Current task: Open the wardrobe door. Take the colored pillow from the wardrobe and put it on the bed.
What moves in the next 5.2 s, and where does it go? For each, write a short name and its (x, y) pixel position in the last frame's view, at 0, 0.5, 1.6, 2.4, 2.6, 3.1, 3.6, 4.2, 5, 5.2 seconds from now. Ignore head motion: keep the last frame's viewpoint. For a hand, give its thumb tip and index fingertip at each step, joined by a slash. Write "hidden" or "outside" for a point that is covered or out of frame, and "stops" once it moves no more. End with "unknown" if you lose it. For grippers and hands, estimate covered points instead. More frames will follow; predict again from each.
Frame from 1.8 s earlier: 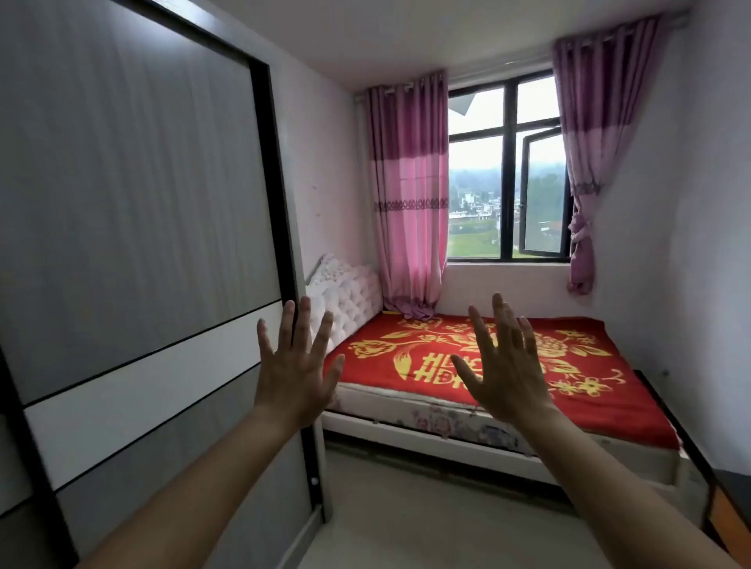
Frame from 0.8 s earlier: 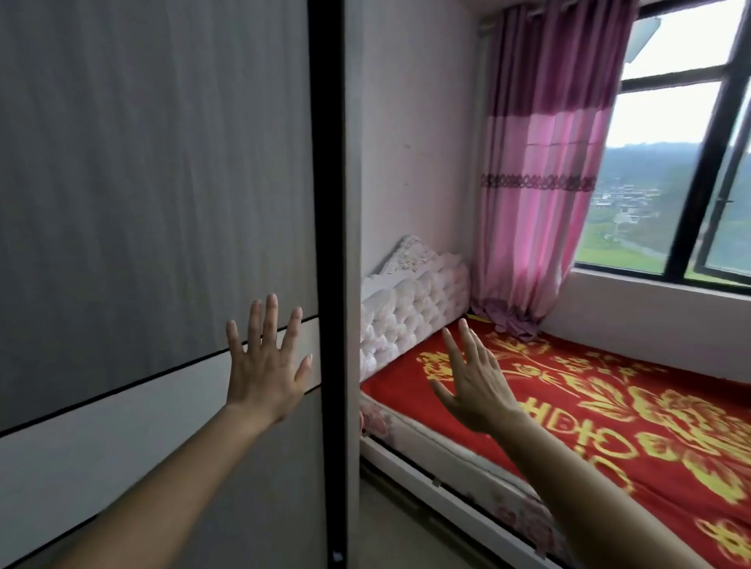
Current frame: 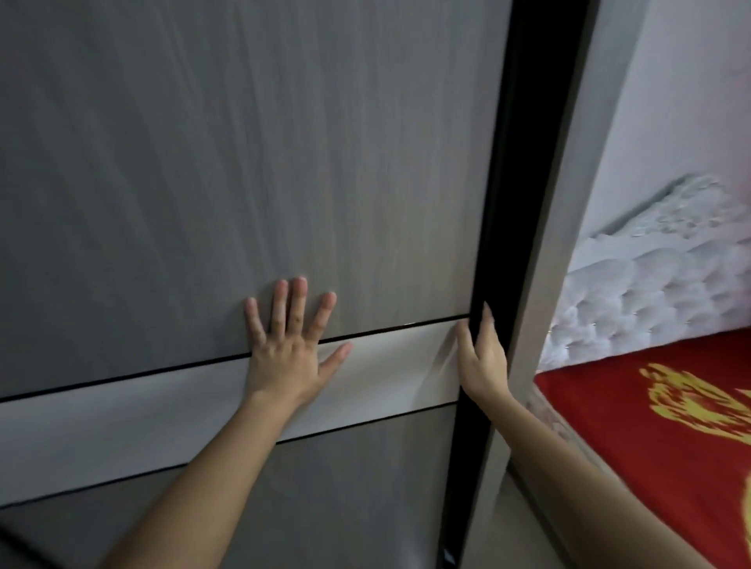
gray sliding wardrobe door with white stripe: (235, 293) (217, 334) outside outside outside stops
multicolored patterned pillow: hidden (347, 525) (347, 525) (347, 525) (347, 525) (347, 525) (347, 525) (347, 525) (346, 497) (358, 497)
left hand: (344, 344)/(324, 289) (324, 344)/(287, 292) (61, 414)/outside outside (43, 480)/(38, 473) (277, 439)/(272, 420) (313, 521)/(306, 498) outside/(327, 531) (322, 512)/(317, 489) (316, 512)/(315, 470)
right hand: (462, 321)/(486, 301) (443, 340)/(459, 305) (204, 424)/(205, 356) (83, 452)/(48, 397) (156, 446)/(128, 415) (360, 434)/(352, 405) (375, 491)/(371, 469) outside/(362, 528) (357, 503)/(349, 479) (360, 490)/(352, 469)

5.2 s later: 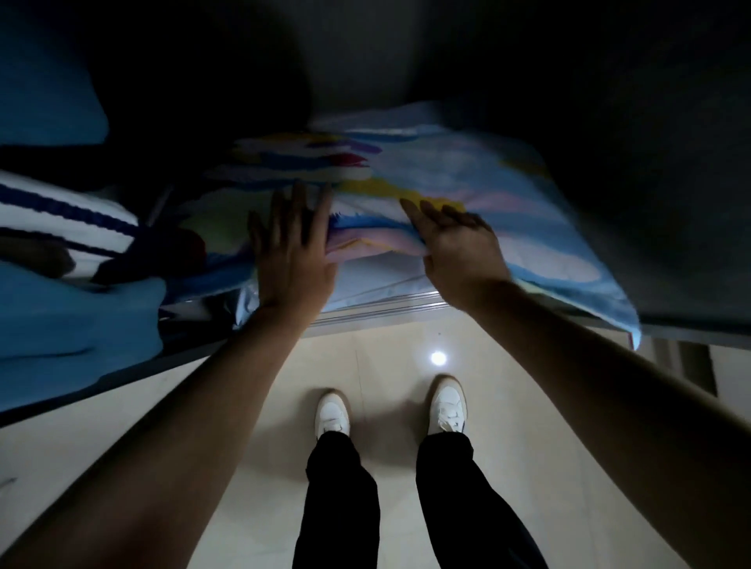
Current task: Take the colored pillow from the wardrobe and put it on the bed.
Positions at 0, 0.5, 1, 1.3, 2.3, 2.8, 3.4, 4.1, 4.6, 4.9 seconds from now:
multicolored patterned pillow: (387, 199) (425, 315) (547, 398) outside outside outside outside outside outside outside
left hand: (331, 267)/(321, 192) (349, 400)/(376, 356) outside unknown
right hand: (428, 243)/(410, 195) (490, 460)/(487, 386) outside unknown

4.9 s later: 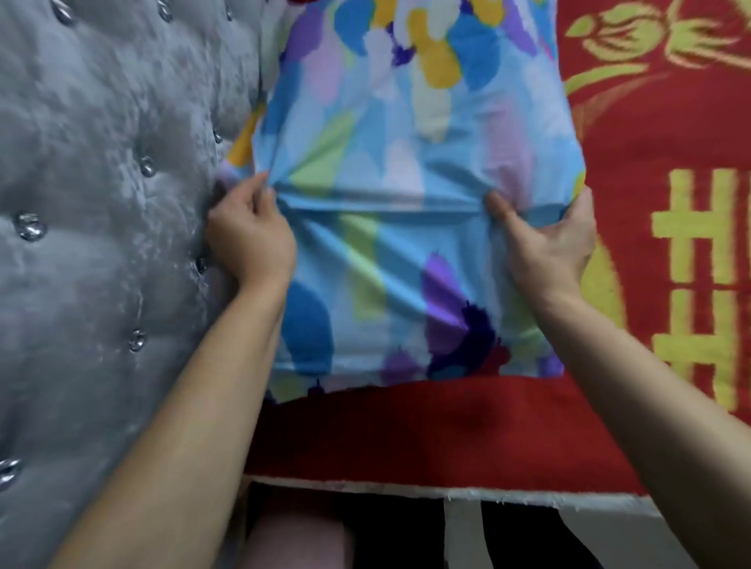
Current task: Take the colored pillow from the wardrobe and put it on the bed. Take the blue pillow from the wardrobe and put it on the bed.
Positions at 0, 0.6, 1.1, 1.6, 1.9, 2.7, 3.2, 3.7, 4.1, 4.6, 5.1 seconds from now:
multicolored patterned pillow: (405, 158) (386, 163) (379, 148) (371, 177) stops
left hand: (264, 189)/(261, 171) (337, 276)/(313, 242) (330, 267)/(317, 248) unknown
right hand: (494, 195)/(541, 190) (437, 298)/(471, 244) (467, 291)/(496, 241) unknown

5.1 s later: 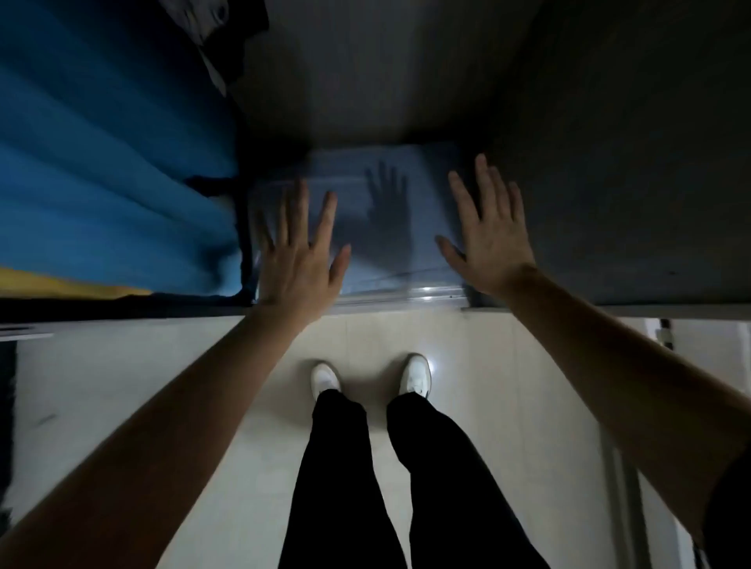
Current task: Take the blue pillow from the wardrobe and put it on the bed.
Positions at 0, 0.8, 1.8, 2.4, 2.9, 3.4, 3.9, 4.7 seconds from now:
plain blue pillow: (364, 223) (364, 223) (358, 256) (365, 306) (371, 347) (485, 541) hidden hidden
left hand: (347, 245)/(328, 193) (357, 294)/(344, 264) (356, 278)/(340, 247) (333, 314)/(347, 284) (311, 367)/(350, 318) outside/(471, 556) unknown
right hand: (437, 232)/(460, 170) (393, 295)/(402, 266) (399, 288)/(389, 258) (398, 334)/(403, 280) (423, 409)/(427, 336) outside unknown

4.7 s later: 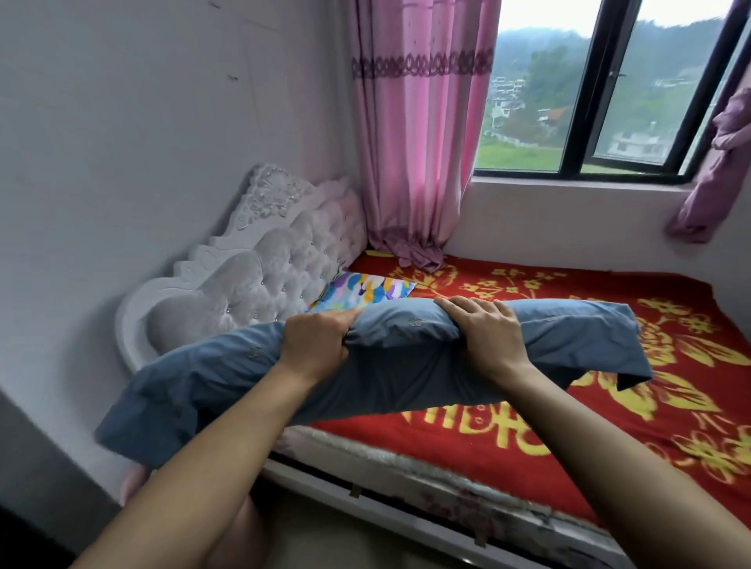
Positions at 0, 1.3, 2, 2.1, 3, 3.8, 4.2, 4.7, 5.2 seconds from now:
plain blue pillow: (399, 358) (352, 241) (366, 286) (372, 292) (368, 294) (360, 314) (351, 282) (342, 300) (342, 303)
left hand: (338, 340)/(358, 307) (327, 228)/(337, 217) (345, 284)/(354, 270) (356, 294)/(362, 276) (344, 289)/(342, 294) (325, 310)/(320, 315) (312, 270)/(311, 281) (301, 300)/(293, 312) (294, 304)/(290, 307)
right hand: (460, 326)/(440, 295) (384, 225)/(377, 214) (395, 279)/(391, 273) (403, 290)/(400, 282) (368, 304)/(383, 304) (389, 322)/(393, 338) (381, 281)/(384, 287) (368, 312)/(373, 328) (375, 324)/(375, 331)

